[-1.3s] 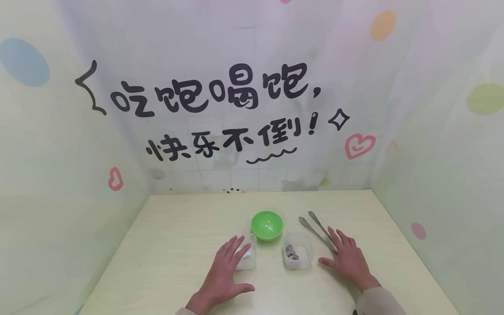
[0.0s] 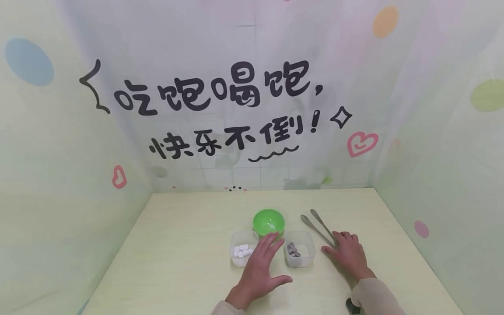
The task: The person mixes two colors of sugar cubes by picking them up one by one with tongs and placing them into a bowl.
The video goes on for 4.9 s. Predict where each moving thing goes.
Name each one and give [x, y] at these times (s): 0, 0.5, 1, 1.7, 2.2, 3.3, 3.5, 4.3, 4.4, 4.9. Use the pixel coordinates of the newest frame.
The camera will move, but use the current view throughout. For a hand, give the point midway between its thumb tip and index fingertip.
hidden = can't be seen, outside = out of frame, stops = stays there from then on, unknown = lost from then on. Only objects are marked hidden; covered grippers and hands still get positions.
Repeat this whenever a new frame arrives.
metal tongs: [323, 229] [324, 230] [324, 230] [326, 229] [326, 229] [325, 230] [324, 235] [318, 244] stops
left hand: [281, 258] [284, 259] [285, 255] [285, 252] [284, 249] [286, 244] stops
right hand: [321, 240] [325, 243] [327, 243] [328, 235] [327, 231] [329, 233] [329, 237] [320, 243] [319, 243] [315, 242]

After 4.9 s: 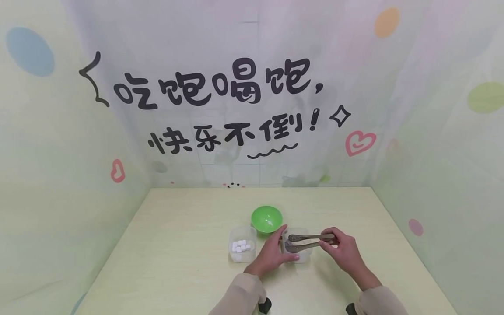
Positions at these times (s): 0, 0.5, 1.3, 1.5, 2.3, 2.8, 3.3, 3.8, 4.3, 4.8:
metal tongs: [312, 241] [310, 241] [310, 241] [311, 241] [310, 242] [313, 239] [316, 234] [316, 229] [311, 222] [303, 218]
brown sugar cube: hidden hidden hidden hidden hidden [292, 238] [291, 235] [289, 228] [284, 220] [277, 215]
right hand: [313, 238] [309, 241] [309, 241] [311, 241] [310, 242] [314, 239] [318, 235] [317, 231] [313, 224] [303, 218]

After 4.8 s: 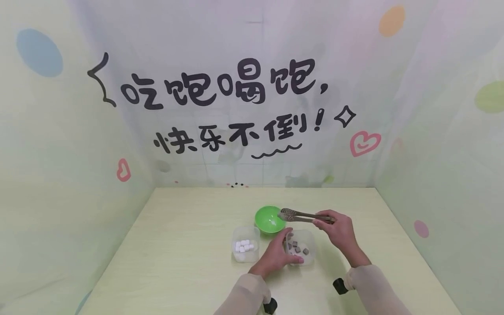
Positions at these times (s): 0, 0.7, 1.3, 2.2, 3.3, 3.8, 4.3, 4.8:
metal tongs: [307, 218] [305, 220] [313, 224] [323, 240] [312, 243] stops
brown sugar cube: [282, 215] [269, 225] stops
right hand: [307, 218] [305, 221] [314, 226] [325, 241] [312, 243] stops

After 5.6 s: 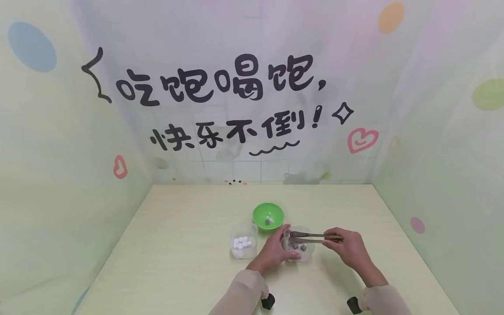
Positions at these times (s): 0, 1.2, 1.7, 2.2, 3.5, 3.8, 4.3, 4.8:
metal tongs: [314, 238] [316, 225] [309, 220] [302, 217] [308, 224] [312, 226] [318, 231] [319, 237]
brown sugar cube: [292, 237] [288, 223] [282, 216] [277, 213] [267, 221] stops
right hand: [316, 239] [318, 228] [310, 223] [303, 219] [309, 226] [312, 229] [320, 234] [320, 239]

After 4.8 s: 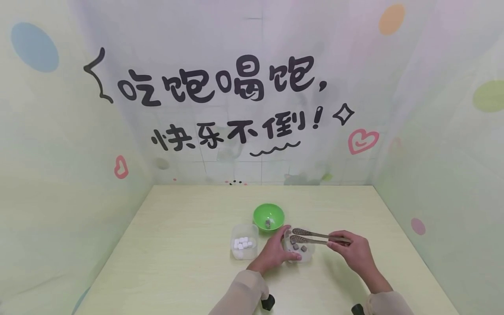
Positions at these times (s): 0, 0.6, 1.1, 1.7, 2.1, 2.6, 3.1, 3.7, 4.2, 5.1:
metal tongs: [320, 238] [315, 240] [312, 241] [311, 241] [315, 239] [320, 233] [315, 227] [308, 221] [301, 220] [307, 223]
brown sugar cube: hidden hidden hidden [292, 242] [292, 237] [294, 229] [290, 221] [284, 215] [278, 214] [269, 219]
right hand: [321, 240] [315, 241] [312, 242] [310, 242] [315, 239] [321, 234] [316, 229] [308, 223] [302, 223] [308, 226]

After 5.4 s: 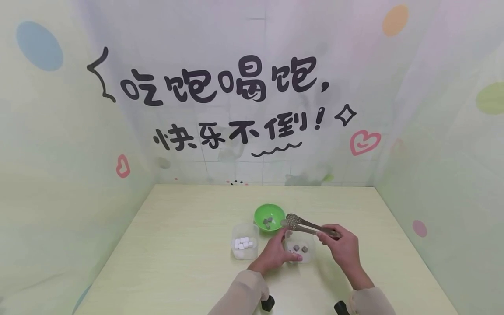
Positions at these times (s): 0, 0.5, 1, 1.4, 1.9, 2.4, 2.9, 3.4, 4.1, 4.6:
metal tongs: [312, 227] [318, 234] [318, 238] [315, 240] [313, 243] [314, 241] [317, 237] [317, 231] [309, 221] [302, 217]
brown sugar cube: [296, 248] [296, 248] [296, 248] [296, 248] [296, 247] [294, 242] [294, 235] [292, 226] [284, 214] [277, 210]
right hand: [312, 230] [320, 237] [319, 241] [316, 242] [312, 243] [313, 242] [319, 240] [318, 233] [310, 224] [302, 220]

